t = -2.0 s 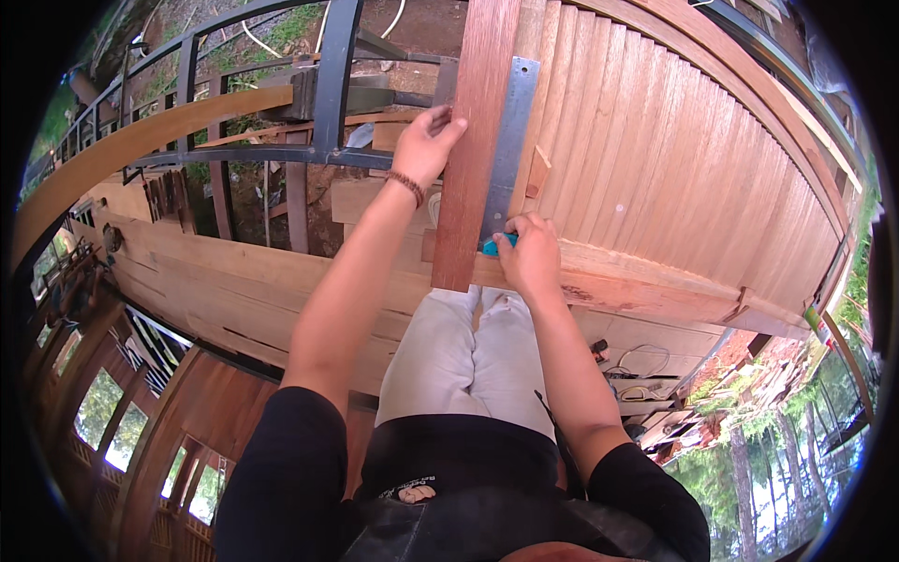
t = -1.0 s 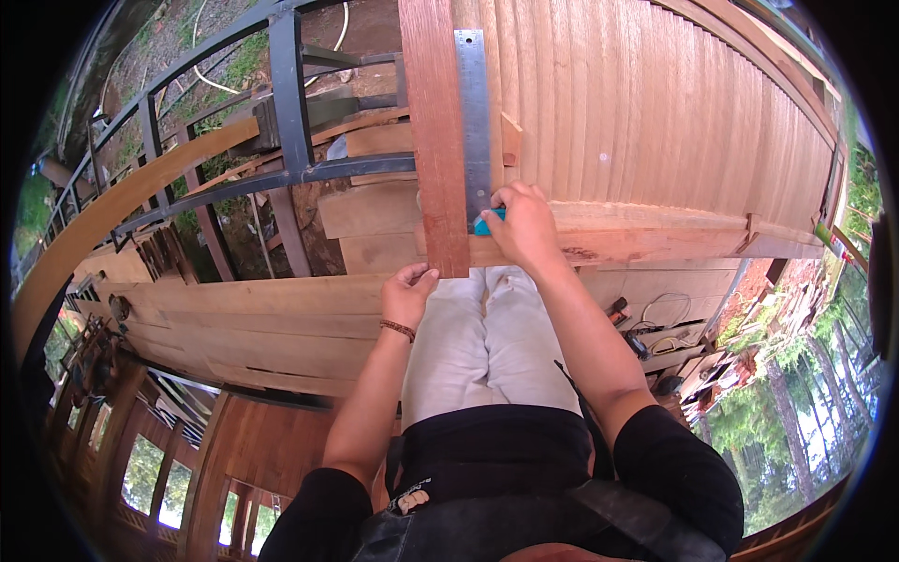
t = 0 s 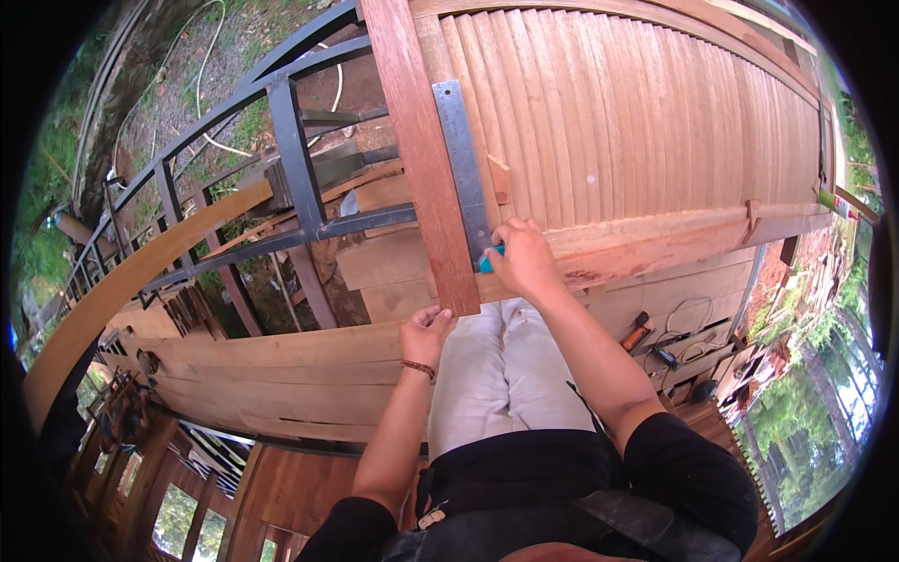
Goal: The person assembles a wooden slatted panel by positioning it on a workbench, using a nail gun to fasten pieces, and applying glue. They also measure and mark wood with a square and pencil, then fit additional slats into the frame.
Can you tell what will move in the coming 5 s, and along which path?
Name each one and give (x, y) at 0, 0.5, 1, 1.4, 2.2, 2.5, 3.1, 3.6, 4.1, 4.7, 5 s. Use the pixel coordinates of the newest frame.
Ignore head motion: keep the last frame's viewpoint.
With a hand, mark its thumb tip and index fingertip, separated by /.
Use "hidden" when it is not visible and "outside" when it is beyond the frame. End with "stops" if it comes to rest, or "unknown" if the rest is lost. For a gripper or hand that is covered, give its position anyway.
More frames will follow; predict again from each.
reddish-brown wooden plank: (421, 140) (421, 142) (428, 145) (443, 150) (435, 134) (437, 136) (467, 144) (477, 140) (447, 170) (438, 180) (454, 178)
steel try square with teal handle: (465, 183) (464, 183) (468, 183) (469, 184) (518, 132) stops
dark green pencil: hidden hidden hidden hidden hidden hidden (418, 312) (459, 298) (448, 300) (433, 306) (440, 305)
right hand: (492, 254)/(499, 247) (491, 253)/(498, 247) (492, 251)/(500, 245) (501, 247)/(509, 238) (441, 101)/(442, 69) (415, 85)/(419, 53) (422, 76)/(427, 43) (425, 75)/(428, 42) (413, 88)/(417, 54) (408, 92)/(413, 58) (414, 85)/(416, 54)

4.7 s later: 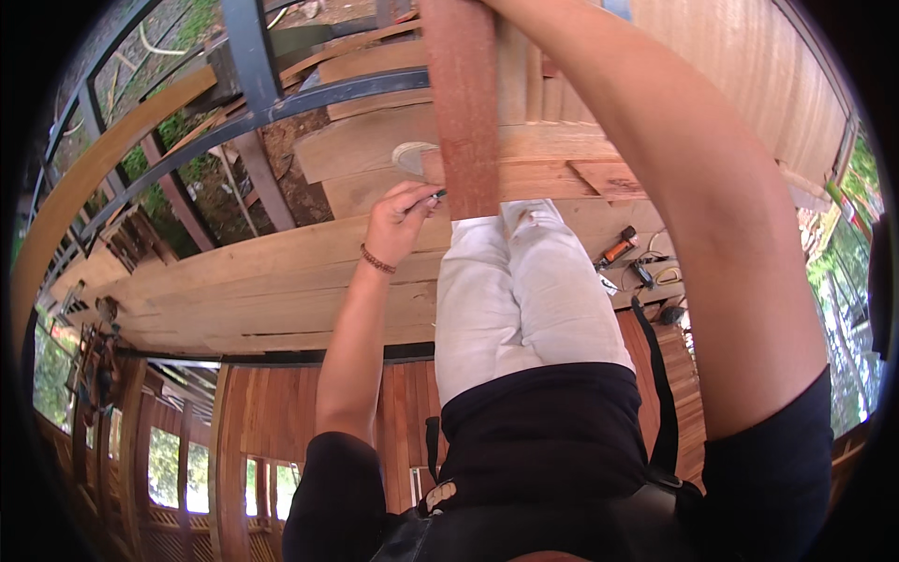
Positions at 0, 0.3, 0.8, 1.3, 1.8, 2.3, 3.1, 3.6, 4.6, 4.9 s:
reddish-brown wooden plank: (458, 35) (480, 37) (481, 40) (468, 36) (461, 32) (460, 22) (462, 28) (461, 28) outside outside
dark green pencil: (426, 201) (436, 200) (427, 207) (395, 212) (439, 193) (429, 196) (423, 196) (424, 192) (346, 223) (335, 10)
left hand: (431, 202)/(439, 191) (427, 209)/(435, 197) (408, 219)/(419, 207) (390, 222)/(395, 211) (447, 194)/(457, 183) (437, 195)/(447, 186) (415, 205)/(428, 193) (420, 199)/(428, 189) (346, 234)/(347, 225) (319, 28)/(322, 22)

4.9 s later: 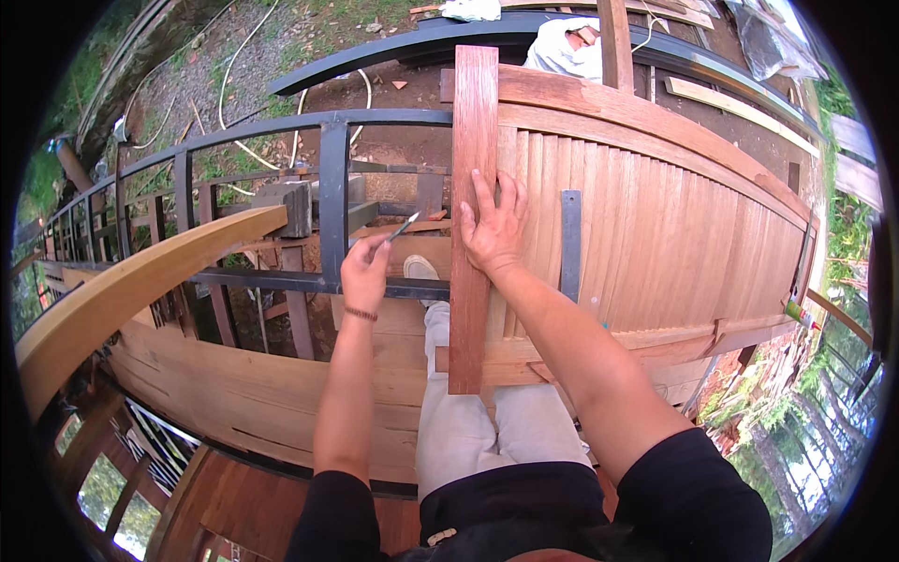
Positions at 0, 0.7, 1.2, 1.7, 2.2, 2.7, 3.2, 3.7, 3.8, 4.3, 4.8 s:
reddish-brown wooden plank: (472, 218) (480, 192) stops
dark green pencil: (398, 232) (423, 99) (424, 105) (422, 92) hidden hidden hidden (416, 84) (415, 84) (405, 70) (417, 86)
left hand: (386, 244)/(388, 237) (429, 96)/(432, 99) (428, 92)/(431, 94) (430, 85)/(434, 83) (429, 81)/(435, 78) (428, 79)/(438, 78) (434, 79)/(439, 78) (413, 73)/(419, 73) (410, 74)/(415, 74) (393, 72)/(397, 72) (404, 79)/(408, 79)

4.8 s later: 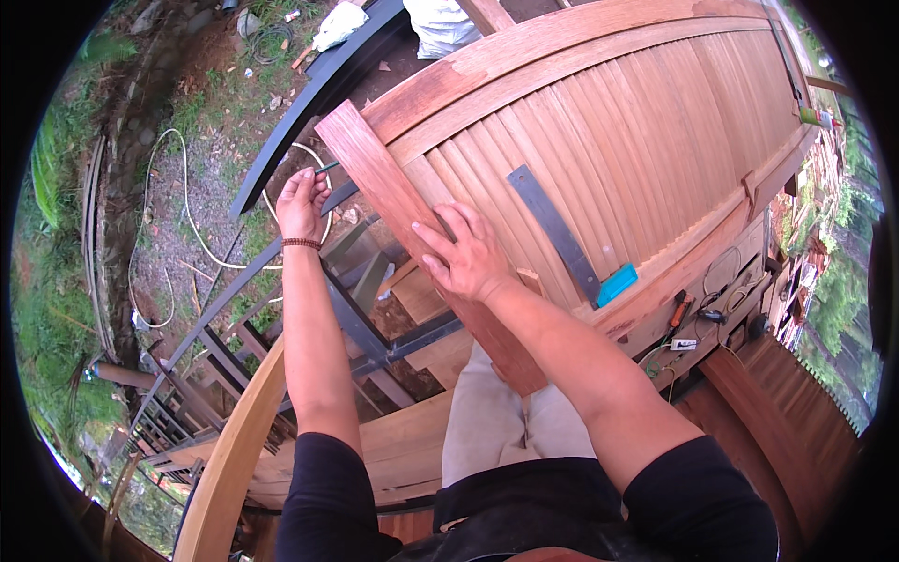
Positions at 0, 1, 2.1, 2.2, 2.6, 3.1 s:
reddish-brown wooden plank: (426, 239) (426, 241) (451, 265) (451, 265) (444, 273) (447, 419)
dark green pencil: (323, 169) (310, 153) (481, 333) (507, 341) (652, 353) (679, 346)
left hand: (308, 173)/(312, 169) (292, 158)/(297, 152) (475, 345)/(473, 337) (499, 351)/(496, 344) (498, 297)/(446, 297) (474, 414)/(470, 378)
right hand: (429, 257)/(420, 226) (431, 257)/(421, 226) (483, 341)/(481, 324) (509, 352)/(505, 341) (645, 357)/(642, 347) (672, 354)/(676, 349)

